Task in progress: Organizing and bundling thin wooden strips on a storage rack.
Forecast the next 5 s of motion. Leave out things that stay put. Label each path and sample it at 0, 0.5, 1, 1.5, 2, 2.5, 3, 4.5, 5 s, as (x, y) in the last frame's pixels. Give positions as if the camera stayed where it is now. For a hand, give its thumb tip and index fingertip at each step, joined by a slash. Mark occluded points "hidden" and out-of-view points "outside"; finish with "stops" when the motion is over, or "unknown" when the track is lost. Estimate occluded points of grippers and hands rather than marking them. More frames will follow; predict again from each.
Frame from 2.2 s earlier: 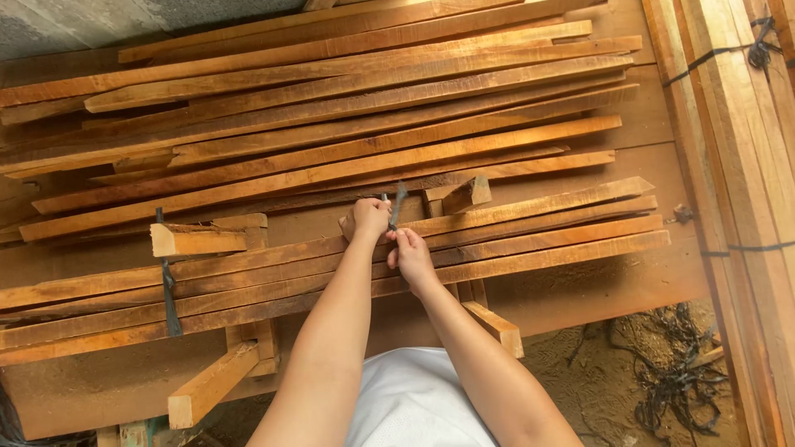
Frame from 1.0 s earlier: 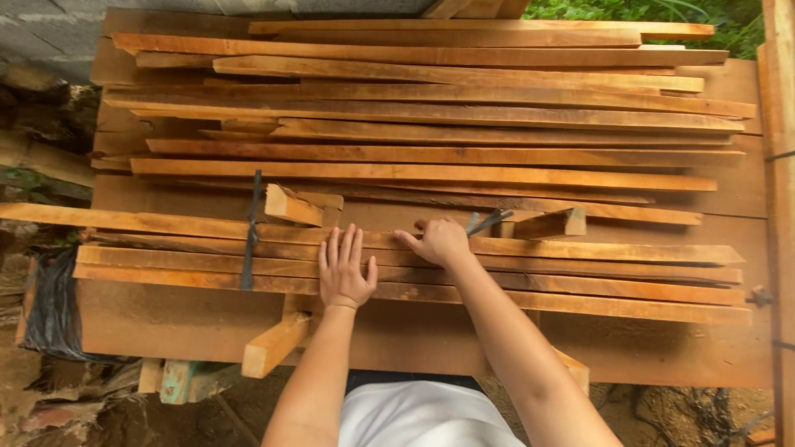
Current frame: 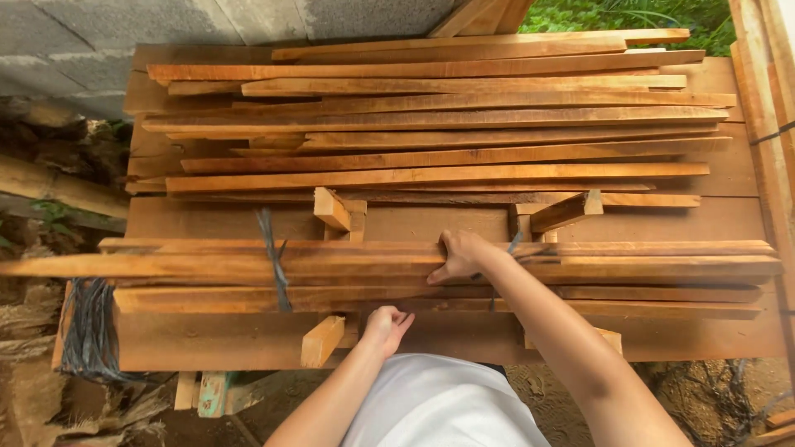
tied bundle of wooden strips: (416, 273) (411, 294) (408, 298) (426, 296) (433, 300) (423, 306) (392, 308) (431, 322) (438, 319)
left hand: (400, 317)/(393, 307) (395, 315)/(391, 297) (426, 333)/(432, 313) (405, 315)/(404, 278) (410, 319)/(405, 281) (408, 324)/(406, 340) (326, 307)/(354, 294) (466, 310)/(482, 307) (398, 313)/(410, 315)
right hand: (427, 285)/(445, 248) (434, 317)/(442, 275) (425, 323)/(428, 277) (456, 323)/(466, 277) (457, 325)/(469, 280) (423, 307)/(443, 291) (318, 297)/(335, 296) (480, 312)/(466, 301) (476, 313)/(458, 296)

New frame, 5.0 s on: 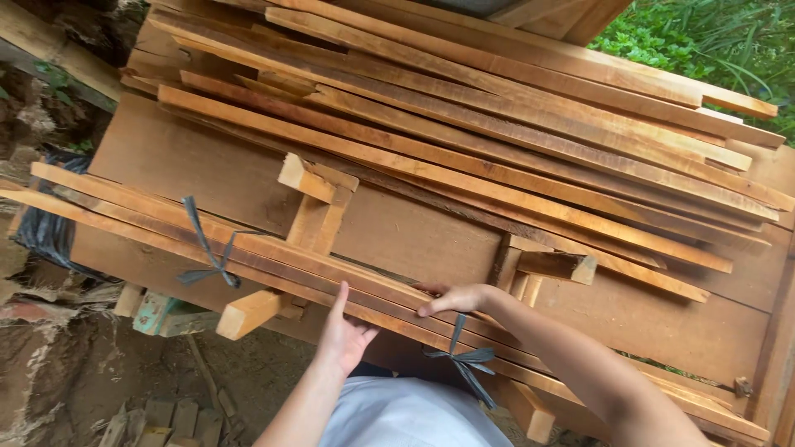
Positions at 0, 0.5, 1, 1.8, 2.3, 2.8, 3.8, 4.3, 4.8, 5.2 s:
tied bundle of wooden strips: (385, 304) (384, 260) (370, 258) (365, 250) (375, 257) (386, 258) (367, 245) (344, 254) (339, 250) (338, 248)
left hand: (342, 285)/(360, 291) (352, 256)/(360, 261) (291, 245)/(314, 260) (287, 224)/(317, 248) (390, 261)/(399, 285) (401, 266)/(404, 289) (321, 243)/(339, 255) (228, 316)/(238, 315) (143, 187)/(189, 214) (151, 188)/(197, 209)
right hand: (424, 312)/(418, 288) (410, 312)/(417, 246) (372, 230)/(391, 224) (371, 213)/(383, 221) (435, 246)/(452, 249) (434, 247)/(456, 258) (353, 223)/(376, 212) (240, 220)/(244, 196) (183, 187)/(248, 188) (183, 187)/(242, 183)

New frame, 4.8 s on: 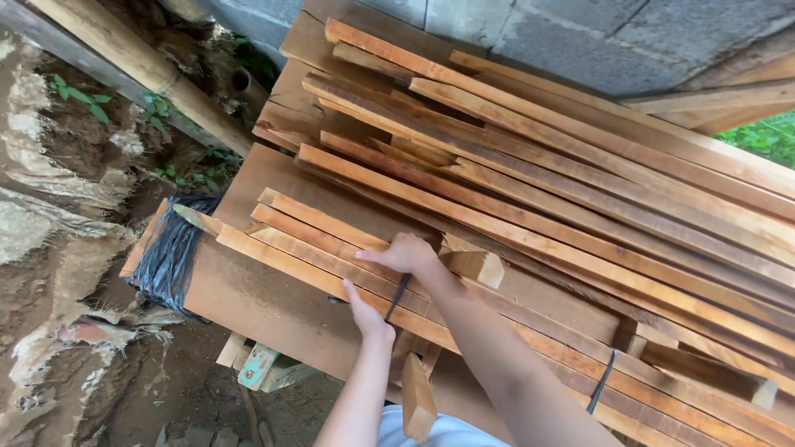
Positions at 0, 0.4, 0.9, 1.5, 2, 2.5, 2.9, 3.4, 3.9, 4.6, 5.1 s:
tied bundle of wooden strips: (522, 345) (515, 340) (522, 348) (526, 346) (525, 352) (540, 335) (559, 345) (555, 344) (556, 344) (553, 373) (529, 365)
left hand: (344, 263)/(352, 281) (339, 260)/(352, 274) (331, 354)/(346, 367) (536, 355)/(532, 359) (514, 378)/(509, 365) (519, 355)/(509, 334) (554, 388)/(534, 387) (553, 371)/(566, 327) (554, 374)/(581, 329) (543, 352)/(500, 357) (524, 362)/(493, 366)
right hand: (357, 257)/(394, 254) (351, 255)/(385, 247) (517, 339)/(516, 320) (567, 353)/(574, 331) (573, 369)/(569, 334) (587, 384)/(604, 337) (585, 388)/(603, 342) (596, 393)/(613, 353) (590, 392)/(612, 351) (610, 415)/(604, 390) (562, 350)/(561, 343)

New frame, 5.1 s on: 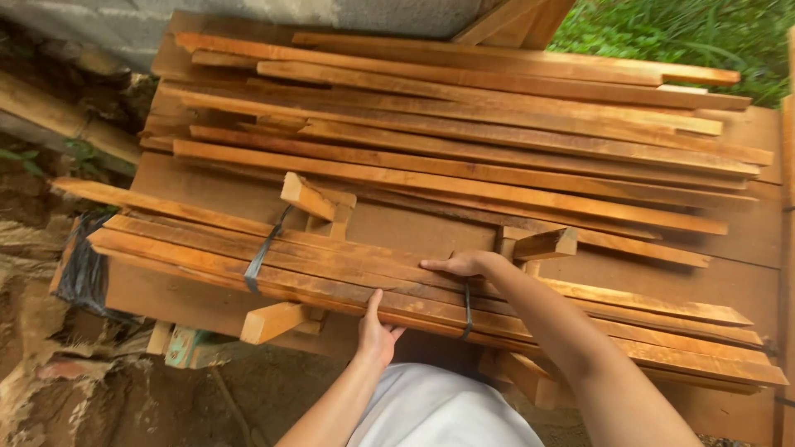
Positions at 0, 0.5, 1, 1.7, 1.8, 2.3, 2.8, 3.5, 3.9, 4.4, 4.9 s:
tied bundle of wooden strips: (404, 288) (402, 285) (399, 282) (393, 278) (393, 277) (389, 279) (393, 278) (354, 263) (365, 273) (358, 276) (384, 271)
left hand: (382, 283)/(379, 299) (340, 277)/(359, 282) (357, 269)/(385, 281) (355, 275)/(377, 285) (354, 274)/(375, 287) (350, 272)/(374, 286) (356, 274)/(383, 294) (206, 267)/(206, 285) (204, 251)/(213, 272) (209, 245)/(218, 272) (296, 343)/(305, 348)
right hand: (423, 266)/(443, 264) (421, 262)/(446, 267) (431, 262)/(451, 263) (424, 261)/(451, 261) (424, 258)/(449, 261) (424, 256)/(450, 264) (429, 255)/(449, 256) (225, 246)/(231, 213) (204, 237)/(247, 231) (212, 226)/(235, 216) (383, 266)/(382, 233)

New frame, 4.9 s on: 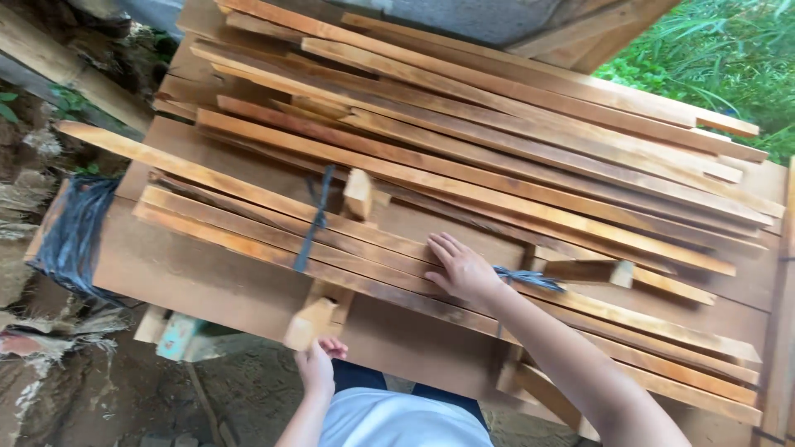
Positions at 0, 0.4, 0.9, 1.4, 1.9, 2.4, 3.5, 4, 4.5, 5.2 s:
tied bundle of wooden strips: (429, 279) (424, 286) (430, 294) (428, 285) (479, 308) (590, 410) outside outside (785, 443) outside
left hand: (319, 342)/(329, 348) (360, 276)/(362, 291) (364, 268)/(366, 289) (367, 263)/(366, 280) (398, 302)/(396, 295) (488, 416)/(474, 343) outside outside outside/(772, 357) (775, 445)/(713, 405)
right hand: (429, 274)/(431, 240) (475, 288)/(483, 275) (472, 297)/(477, 280) (472, 292)/(477, 278) (558, 334)/(563, 290) outside/(722, 404) outside outside outside outside

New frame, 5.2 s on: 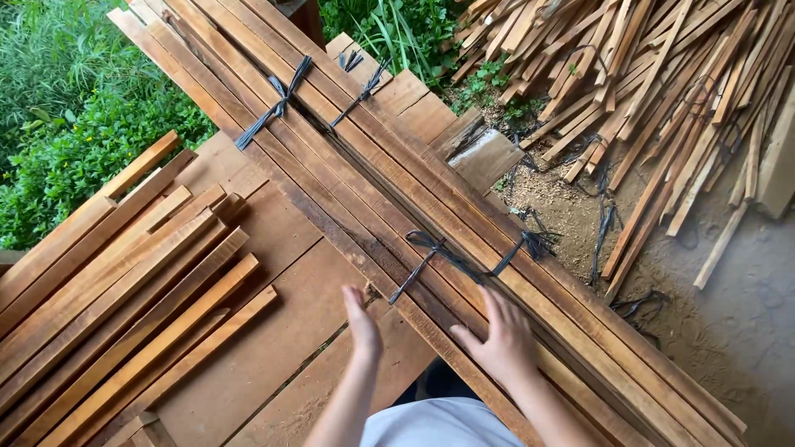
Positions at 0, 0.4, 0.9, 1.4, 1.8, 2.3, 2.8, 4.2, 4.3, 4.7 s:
tied bundle of wooden strips: (373, 230) (352, 253) (359, 257) (348, 252) (349, 259) (359, 257) (363, 256) (377, 252) (376, 257) (389, 235)
left hand: (345, 288)/(353, 282) (374, 327)/(393, 321) (382, 312)/(398, 324) (399, 316)/(377, 317) (396, 336)/(372, 335) (398, 319)/(376, 322) (366, 286)/(340, 287) (425, 299)/(415, 277) (432, 318)/(421, 295) (442, 302)/(426, 273)
right hand: (455, 328)/(485, 286) (458, 321)/(476, 315) (463, 317)/(475, 313) (446, 310)/(468, 299) (452, 326)/(470, 316) (461, 302)/(464, 290) (446, 236)/(476, 238) (431, 316)/(438, 274) (443, 341)/(449, 295) (449, 323)/(458, 276)

